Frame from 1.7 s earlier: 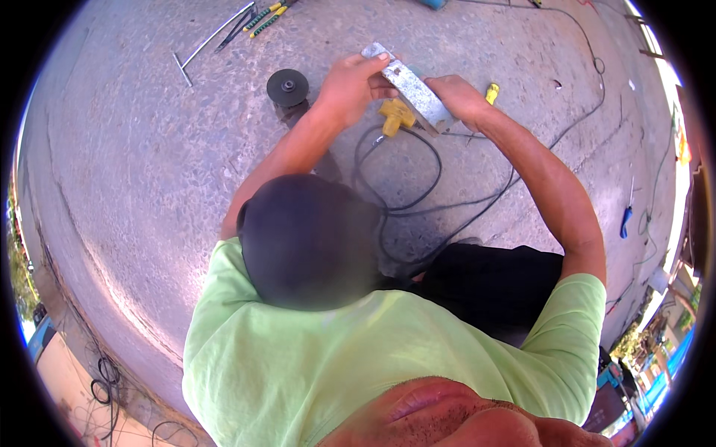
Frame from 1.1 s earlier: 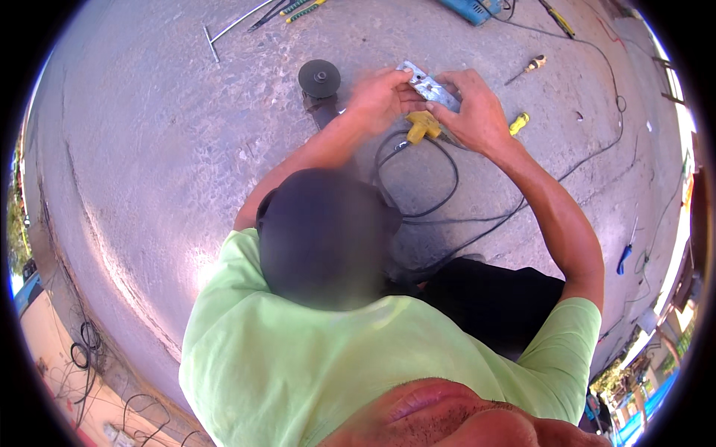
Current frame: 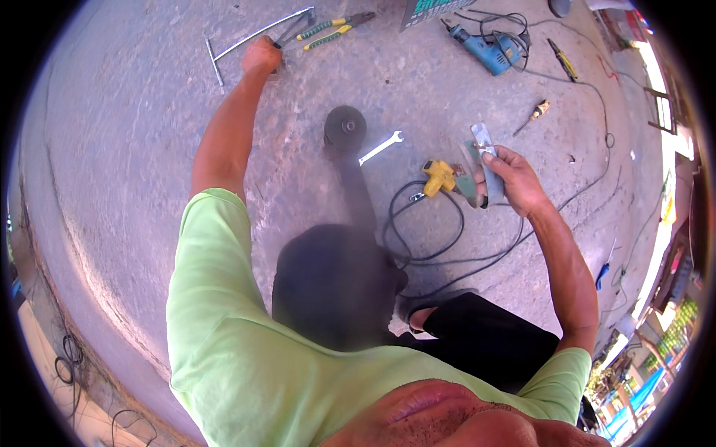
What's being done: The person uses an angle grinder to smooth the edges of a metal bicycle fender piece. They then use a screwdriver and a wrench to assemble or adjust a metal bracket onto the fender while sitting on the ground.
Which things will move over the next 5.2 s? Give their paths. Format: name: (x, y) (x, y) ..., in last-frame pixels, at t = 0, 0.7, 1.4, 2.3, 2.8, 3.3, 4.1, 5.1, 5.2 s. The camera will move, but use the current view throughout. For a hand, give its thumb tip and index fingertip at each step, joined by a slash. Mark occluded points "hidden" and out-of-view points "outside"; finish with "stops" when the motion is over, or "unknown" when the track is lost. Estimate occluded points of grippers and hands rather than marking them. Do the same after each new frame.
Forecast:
curved green metal fender piece: (489, 173) (523, 137) (524, 174) (522, 184) (518, 185) (522, 184) (519, 186) (513, 188) (513, 189)
dark slotted metal bracket: (291, 30) (508, 112) (505, 129) (502, 142) (503, 146) (506, 153) (492, 159) stops
left hand: (280, 50)/(274, 46) (446, 128)/(439, 118) (475, 122)/(480, 109) (483, 132)/(474, 123) (482, 141)/(475, 127) (489, 144)/(479, 131) (505, 146)/(486, 137) (504, 140)/(487, 138) (504, 139)/(486, 138)
right hand: (486, 155)/(478, 157) (533, 104)/(517, 102) (530, 145)/(517, 141) (519, 159)/(508, 159) (515, 160)/(506, 154) (520, 157)/(511, 152) (516, 161)/(508, 161) (510, 164)/(498, 155) (511, 165)/(498, 155)

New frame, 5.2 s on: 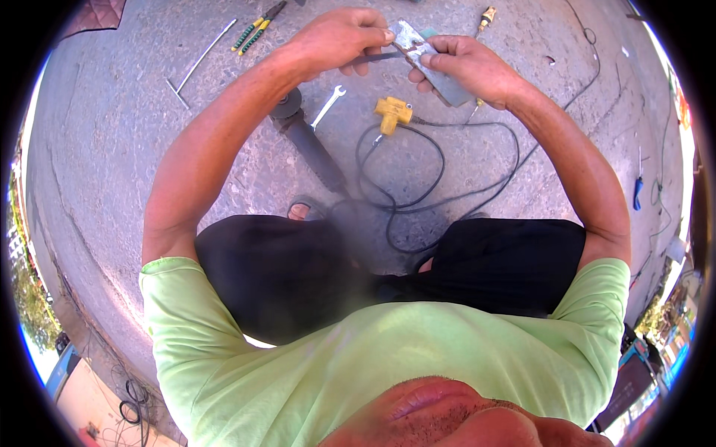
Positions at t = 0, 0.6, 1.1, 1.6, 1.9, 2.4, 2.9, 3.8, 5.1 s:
curved green metal fender piece: (445, 85) (426, 41) (420, 38) (422, 36) (425, 33) (425, 34) (425, 34) (454, 36) (433, 54)
dark slotted metal bracket: (375, 56) (375, 52) (375, 51) (375, 49) (378, 49) (379, 49) (380, 49) (380, 37) (374, 50)
left hand: (392, 36)/(381, 46) (391, 38)/(385, 39) (389, 40)/(388, 38) (392, 35)/(389, 33) (397, 30)/(388, 32) (396, 31)/(385, 35) (393, 29)/(385, 35) (387, 25)/(380, 28) (387, 32)/(382, 35)
right hand: (424, 60)/(413, 60) (418, 49)/(417, 52) (417, 52)/(418, 55) (417, 49)/(417, 46) (416, 46)/(419, 51) (416, 47)/(422, 52) (416, 48)/(419, 46) (439, 25)/(439, 31) (420, 48)/(419, 57)

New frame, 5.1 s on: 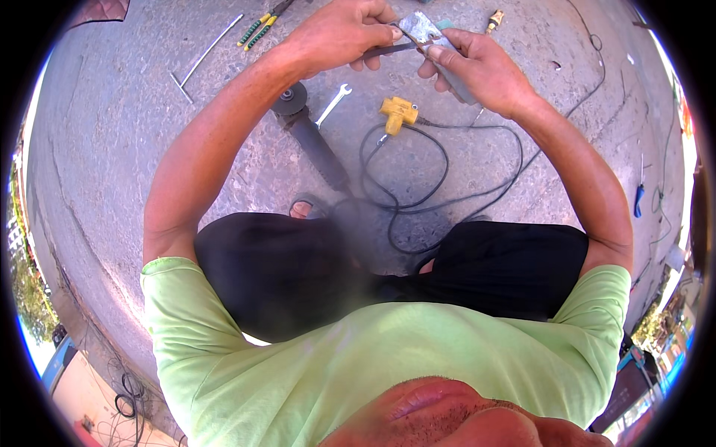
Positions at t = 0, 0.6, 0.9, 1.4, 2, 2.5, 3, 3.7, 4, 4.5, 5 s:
curved green metal fender piece: (442, 56) (452, 19) (452, 19) (451, 20) (434, 46) (443, 68) (434, 40) (411, 37) (448, 18) outside outside
dark slotted metal bracket: (383, 49) (391, 43) (392, 43) (391, 44) (381, 49) (377, 53) (384, 46) (371, 15) (423, 47) (404, 1) (336, 5)
left hand: (397, 31)/(391, 34) (400, 28)/(392, 31) (399, 29)/(391, 32) (400, 29)/(387, 31) (392, 30)/(380, 40) (387, 32)/(376, 41) (395, 26)/(383, 36) (387, 21)/(374, 22) (401, 52)/(408, 44) (378, 6)/outside (341, 14)/(340, 13)
right hand: (429, 49)/(427, 58) (433, 46)/(432, 45) (431, 46)/(431, 50) (428, 46)/(430, 50) (427, 54)/(423, 55) (428, 55)/(423, 55) (427, 51)/(423, 47) (431, 43)/(414, 78) (439, 28)/(411, 61) (435, 3)/(435, 8) (373, 23)/(372, 24)

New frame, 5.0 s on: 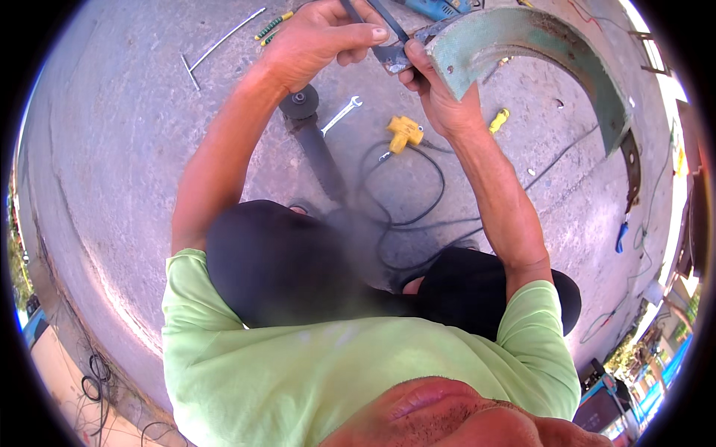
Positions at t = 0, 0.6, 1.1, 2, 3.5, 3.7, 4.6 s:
curved green metal fender piece: (537, 37) (535, 31) (523, 30) (517, 36) (511, 40) (510, 37) (469, 63)
dark slotted metal bracket: (375, 20) (378, 25) (376, 22) (374, 29) (376, 33) (379, 32) (335, 11)
left hand: (379, 30)/(376, 29) (358, 12)/(358, 16) (348, 0)/(346, 5) (352, 13)/(349, 18) (358, 21)/(353, 25) (360, 24)/(358, 31) (366, 45)/(360, 54)
right hand: (407, 45)/(404, 45) (423, 31)/(396, 27) (411, 29)/(395, 35) (406, 42)/(392, 38) (400, 41)/(392, 49) (401, 40)/(393, 49) (385, 47)/(380, 52)

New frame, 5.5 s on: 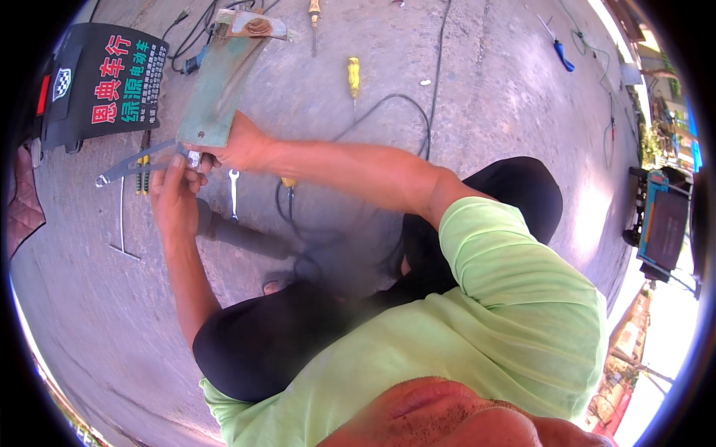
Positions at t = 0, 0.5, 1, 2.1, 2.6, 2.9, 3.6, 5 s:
curved green metal fender piece: (219, 80) (239, 59) (261, 12) hidden hidden hidden hidden hidden
dark slotted metal bracket: (140, 163) (156, 129) (153, 76) hidden hidden hidden hidden hidden
left hand: (175, 158)/(183, 159) (174, 163)/(186, 169) (215, 187)/(216, 196) (278, 402)/(271, 394) unknown
right hand: (184, 146)/(188, 146) (195, 118)/(200, 114) (203, 71)/(209, 74) unknown

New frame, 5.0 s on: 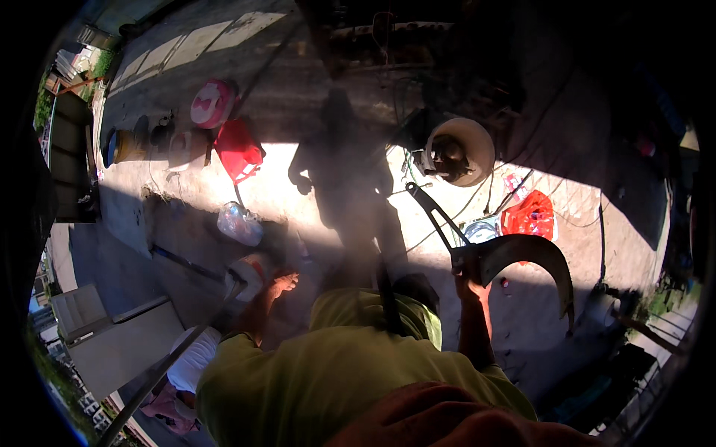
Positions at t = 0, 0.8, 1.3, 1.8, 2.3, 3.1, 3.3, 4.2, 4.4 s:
curved green metal fender piece: (531, 249) (523, 181) (467, 176) (461, 171) (468, 152) (464, 158) (463, 156) stops
dark slotted metal bracket: (437, 218) (441, 151) (399, 138) (385, 137) (393, 127) (383, 132) (379, 130) stops
left hand: (290, 273)/(289, 278) (299, 178)/(293, 184) (316, 120)/(312, 120) (340, 56)/(340, 55) (328, 41)/(326, 40) (324, 27)/(323, 24) (345, 27)/(344, 24) (331, 22)/(331, 18) (330, 24)/(329, 18)
right hand: (460, 258)/(462, 253) (468, 176)/(464, 176) (420, 159)/(423, 163) (408, 158)/(407, 160) (422, 142)/(422, 148) (411, 149)/(411, 153) (410, 147)/(411, 151) (405, 147)/(406, 150) (403, 146)/(405, 150)

